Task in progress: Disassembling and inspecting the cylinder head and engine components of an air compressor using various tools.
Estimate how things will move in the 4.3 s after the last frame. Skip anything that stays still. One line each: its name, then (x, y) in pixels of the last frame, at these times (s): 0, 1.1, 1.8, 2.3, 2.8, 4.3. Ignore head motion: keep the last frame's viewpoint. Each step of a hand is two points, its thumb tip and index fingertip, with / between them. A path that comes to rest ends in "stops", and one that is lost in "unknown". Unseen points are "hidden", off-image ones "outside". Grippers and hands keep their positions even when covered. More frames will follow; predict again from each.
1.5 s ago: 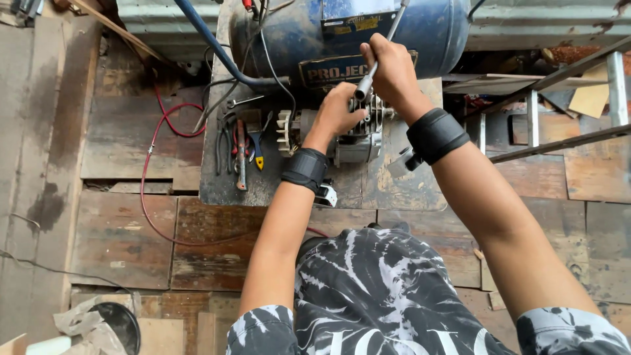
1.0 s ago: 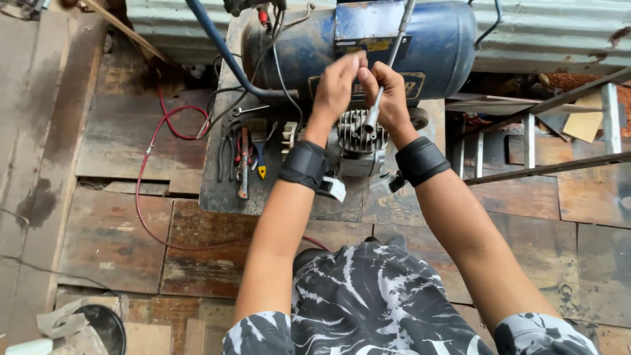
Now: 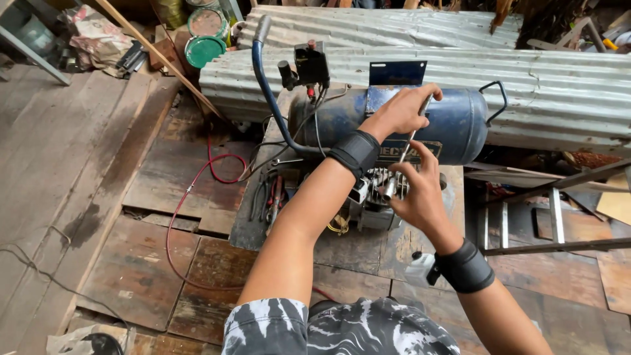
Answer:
Y-shaped metal socket wrench: (408, 144) (391, 147) (387, 130) (377, 126) (354, 146) (392, 147)
left hand: (428, 122)/(439, 95) (372, 121)/(352, 125) (367, 118)/(348, 128) (355, 120)/(337, 131) (333, 146)/(317, 153) unknown
right hand: (380, 190)/(394, 171) (462, 120)/(462, 149) (380, 134)/(396, 120) (379, 134)/(404, 137) (355, 141)/(383, 152) (414, 176)/(415, 176)

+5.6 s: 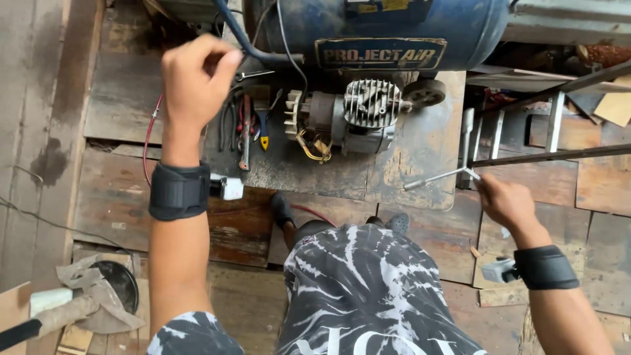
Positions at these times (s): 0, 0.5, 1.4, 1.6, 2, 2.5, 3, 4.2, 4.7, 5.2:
Y-shaped metal socket wrench: (463, 171) (440, 161) (438, 152) stops
red-handled claw hammer: (246, 126) (246, 126) (244, 105) (263, 101) (407, 36) (421, 113) (463, 100) (434, 117) (463, 101) (429, 115)
left hand: (241, 59)/(237, 57) (269, 136)/(255, 133) (259, 134)/(256, 130) (259, 141)/(254, 139) (380, 121)/(374, 87) (407, 109)/(390, 66) (411, 122)/(400, 79) stops
right hand: (479, 181)/(486, 182) (451, 174)/(457, 175) (343, 164)/(346, 163) (329, 166)/(334, 164) (385, 92)/(380, 83) (434, 151)/(440, 151) (452, 140)/(454, 144) (448, 144)/(455, 146) (450, 140)/(456, 149) (444, 142)/(452, 150)

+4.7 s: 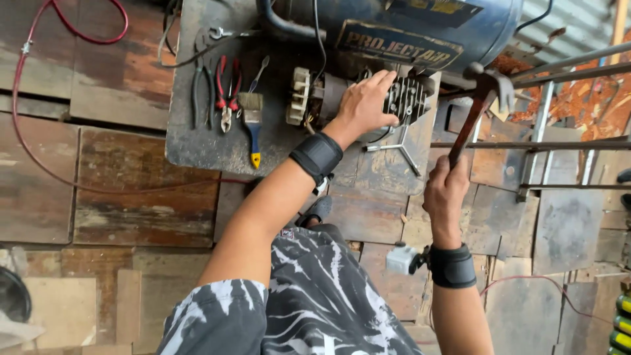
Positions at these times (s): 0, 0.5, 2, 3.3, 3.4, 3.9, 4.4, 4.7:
red-handled claw hammer: (467, 126) (428, 130) (431, 137) (426, 139) (432, 135) (417, 139) (427, 134) (423, 137)
left hand: (394, 123)/(390, 72) (392, 123)/(388, 72) (387, 120)/(394, 72) (388, 120)/(391, 55) (391, 119)/(394, 54) (389, 119)/(392, 55) stops
right hand: (438, 156)/(438, 162) (430, 155)/(432, 162) (422, 167)/(423, 169) (418, 166)/(420, 169) (421, 165)/(421, 168) (419, 164)/(423, 170) stops

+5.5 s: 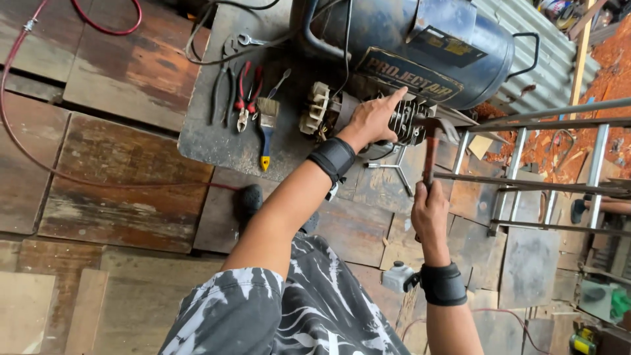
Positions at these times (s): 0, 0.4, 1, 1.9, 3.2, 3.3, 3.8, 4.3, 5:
Y-shaped metal socket wrench: (397, 166) (397, 166) (397, 166) (397, 166) (397, 166) (397, 166) (397, 166) (397, 166) (395, 178)
red-handled claw hammer: (430, 160) (427, 151) (414, 145) (322, 135) (331, 151) stops
left hand: (394, 139)/(405, 85) (385, 134)/(396, 104) (355, 142)/(346, 131) (277, 137)/(272, 133) (218, 129)/(215, 111) (219, 130)/(214, 111) (257, 141)/(245, 130) (390, 168)/(423, 120) (393, 162)/(419, 121)
right hand: (419, 183)/(423, 191) (413, 174)/(413, 180) (382, 160)/(385, 155) (446, 204)/(445, 206) (415, 202)/(415, 204) (412, 199)/(411, 200) (387, 190)/(390, 183) (383, 188)/(386, 184) (389, 190)/(390, 188)

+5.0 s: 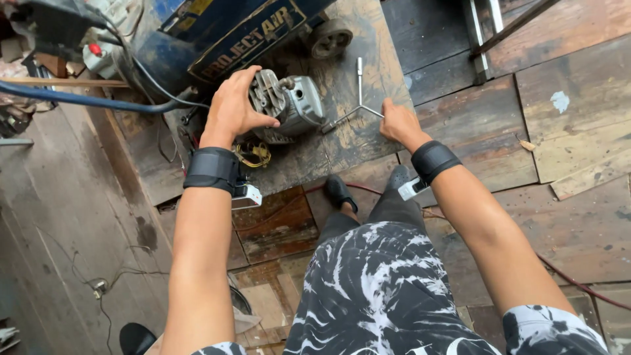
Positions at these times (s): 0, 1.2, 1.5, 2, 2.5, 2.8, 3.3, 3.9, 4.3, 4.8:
Y-shaped metal socket wrench: (360, 106) (185, 190) (182, 185) (187, 174) (184, 169) (189, 171) (228, 175) (191, 157) (170, 132) (178, 140)
left hand: (275, 124)/(258, 66) (207, 139)/(209, 127) (206, 137)/(207, 125) (227, 133)/(222, 127) (233, 130)/(221, 129) (243, 143)/(231, 148) (257, 160)/(248, 166) (264, 138)/(257, 140) (284, 145)/(277, 143) (253, 78)/(252, 67)
right hand: (384, 116)/(387, 111) (292, 133)/(316, 135) (286, 133)/(309, 134) (285, 132)/(306, 132) (281, 130)/(308, 130) (290, 124)/(317, 117) (293, 128)/(316, 112) (272, 58)/(304, 67) outside/(269, 21) (169, 37)/(193, 43)

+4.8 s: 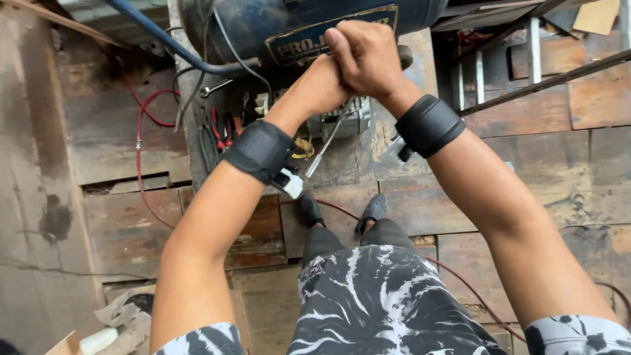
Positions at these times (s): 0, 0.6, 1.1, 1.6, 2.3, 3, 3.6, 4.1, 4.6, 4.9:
Y-shaped metal socket wrench: (342, 116) (364, 118) (365, 122) (342, 117) (361, 130) (352, 123) (354, 131) (353, 138) (345, 142) (348, 133)
left hand: (355, 85)/(355, 76) (390, 88)/(410, 63) (386, 77)/(376, 71) (332, 91)/(311, 99) (346, 139)/(332, 148) (374, 93)/(382, 30) (363, 93)/(351, 82) (333, 138)/(315, 143) (341, 148)/(325, 152) (359, 117)/(348, 97)
right hand: (332, 31)/(342, 41) (349, 149)/(337, 164) (357, 149)/(354, 164) (368, 136)/(389, 156) (342, 71)/(367, 70) (362, 93)/(366, 78) (366, 170)/(369, 150) (384, 130)/(384, 131) (359, 111)/(358, 116) (358, 113)/(352, 106)

